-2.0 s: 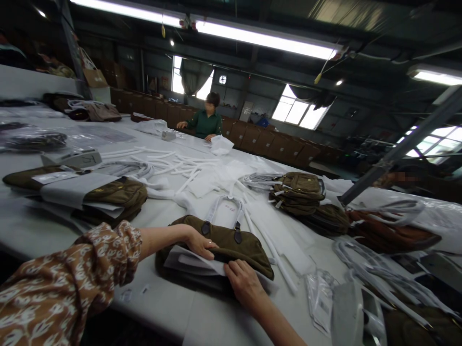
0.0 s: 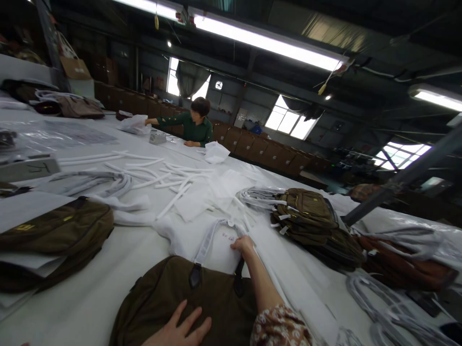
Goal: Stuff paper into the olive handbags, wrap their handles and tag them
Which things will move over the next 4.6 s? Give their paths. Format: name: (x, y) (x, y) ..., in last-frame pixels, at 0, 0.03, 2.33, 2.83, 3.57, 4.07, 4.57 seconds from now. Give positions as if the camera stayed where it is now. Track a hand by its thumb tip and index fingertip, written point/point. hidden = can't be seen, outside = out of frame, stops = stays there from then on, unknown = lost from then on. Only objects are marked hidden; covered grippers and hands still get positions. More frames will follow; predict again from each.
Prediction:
olive handbag: (191, 308) (192, 309) (210, 337) (209, 335) (206, 334) (204, 344) (207, 345)
white foam wrapping strip: hidden hidden (221, 332) (216, 325) (212, 326) (214, 336) (216, 341)
left hand: outside outside outside outside/(220, 343) outside stops
right hand: (231, 237)/(234, 237) (232, 237)/(234, 237) outside outside/(229, 341) outside/(211, 338) outside unknown

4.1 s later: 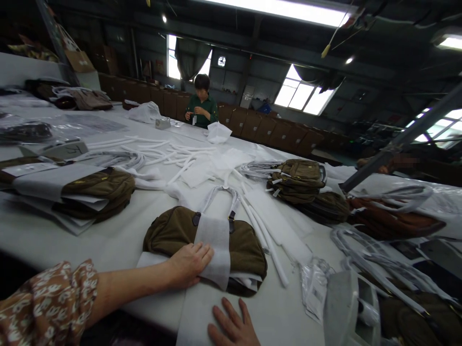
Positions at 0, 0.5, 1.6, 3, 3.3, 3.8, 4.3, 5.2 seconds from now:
white foam wrapping strip: (214, 248) (214, 249) (214, 247) (214, 241) (215, 236) (213, 243) (216, 254) (215, 253)
left hand: (199, 279)/(214, 251) (198, 278)/(214, 251) (203, 272)/(215, 253) (201, 248)/(199, 228) (214, 272)/(220, 249) (198, 239)/(204, 225) (208, 265)/(216, 249) (205, 267)/(216, 258)

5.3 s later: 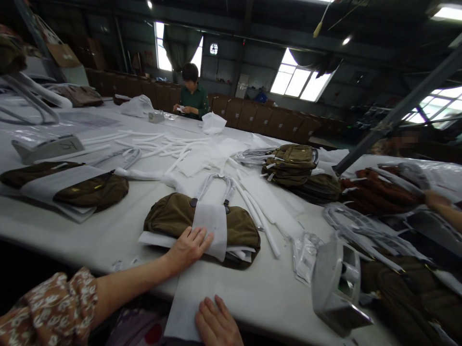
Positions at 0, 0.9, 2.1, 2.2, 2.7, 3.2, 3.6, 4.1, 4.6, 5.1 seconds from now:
left hand: (203, 245)/(213, 236) (201, 252)/(211, 240) (196, 233)/(195, 217) (195, 234)/(194, 218) (211, 262)/(216, 237) (207, 261)/(212, 242) (206, 260)/(211, 242) (208, 258)/(215, 241) (208, 259)/(218, 237) (211, 257)/(219, 238)
right hand: (206, 327)/(196, 320) (223, 254)/(214, 241) (216, 238)/(222, 220) (208, 249)/(210, 227) (245, 257)/(243, 239) (365, 299)/(358, 307) (364, 335)/(353, 336) (311, 312)/(304, 316) (208, 217)/(209, 220) (202, 206)/(203, 199)

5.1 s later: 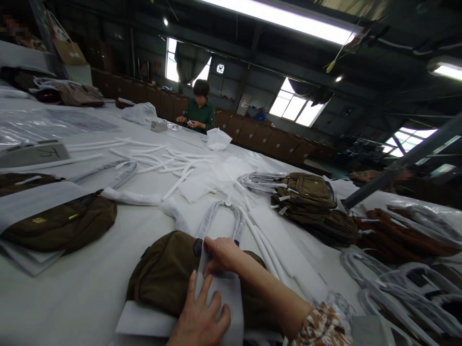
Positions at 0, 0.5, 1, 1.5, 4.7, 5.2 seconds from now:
olive handbag: (202, 288) (191, 294) (198, 292) (197, 292) (217, 323) (217, 321)
white foam wrapping strip: (220, 288) (223, 302) (227, 308) (226, 309) (230, 338) (236, 340)
left hand: (215, 342)/(229, 310) (214, 342)/(232, 309) (214, 343)/(225, 309) (214, 342)/(226, 311) outside (203, 259)/(202, 248)
right hand: (207, 257)/(208, 244) outside outside outside (331, 334)/(328, 327) (288, 321)/(279, 299)

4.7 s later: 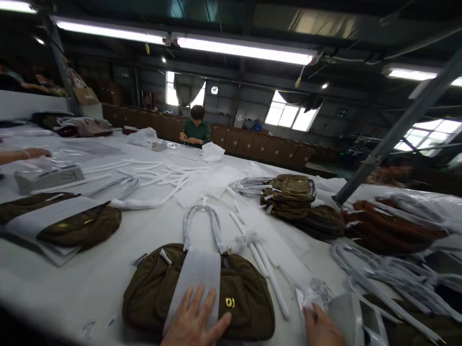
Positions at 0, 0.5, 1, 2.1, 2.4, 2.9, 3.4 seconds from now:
olive handbag: (199, 293) (197, 290) (199, 286) (199, 283) (201, 287) (190, 307) (187, 299)
left hand: (204, 320)/(230, 317) (187, 243)/(188, 238) (181, 254)/(191, 243) (188, 240)/(180, 246) (190, 239)/(185, 247) (174, 304)/(183, 273) outside/(235, 320)
right hand: (306, 308)/(308, 307) (254, 286)/(251, 274) (229, 281)/(223, 278) (227, 247)/(233, 252) (225, 246)/(228, 256) (227, 320)/(229, 292) (257, 327)/(261, 302)

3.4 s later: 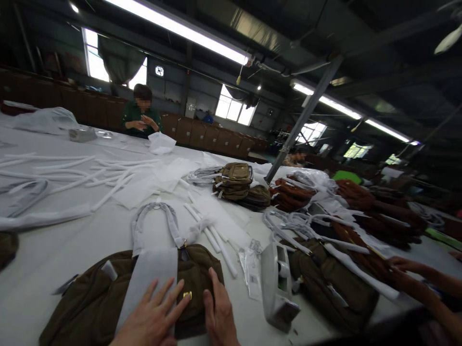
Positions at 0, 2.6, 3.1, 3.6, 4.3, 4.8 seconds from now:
olive handbag: (141, 296) (134, 275) (137, 274) (145, 271) (140, 268) (138, 268)
white foam wrapping strip: (150, 284) (141, 262) stops
white hang tag: hidden (165, 274) (136, 253) (152, 248) (148, 242) (143, 241)
left hand: (172, 331)/(192, 291) (162, 265)/(161, 275) (144, 242)/(134, 247) (154, 222)/(153, 229) (152, 229)/(153, 228) (133, 241)/(141, 229)

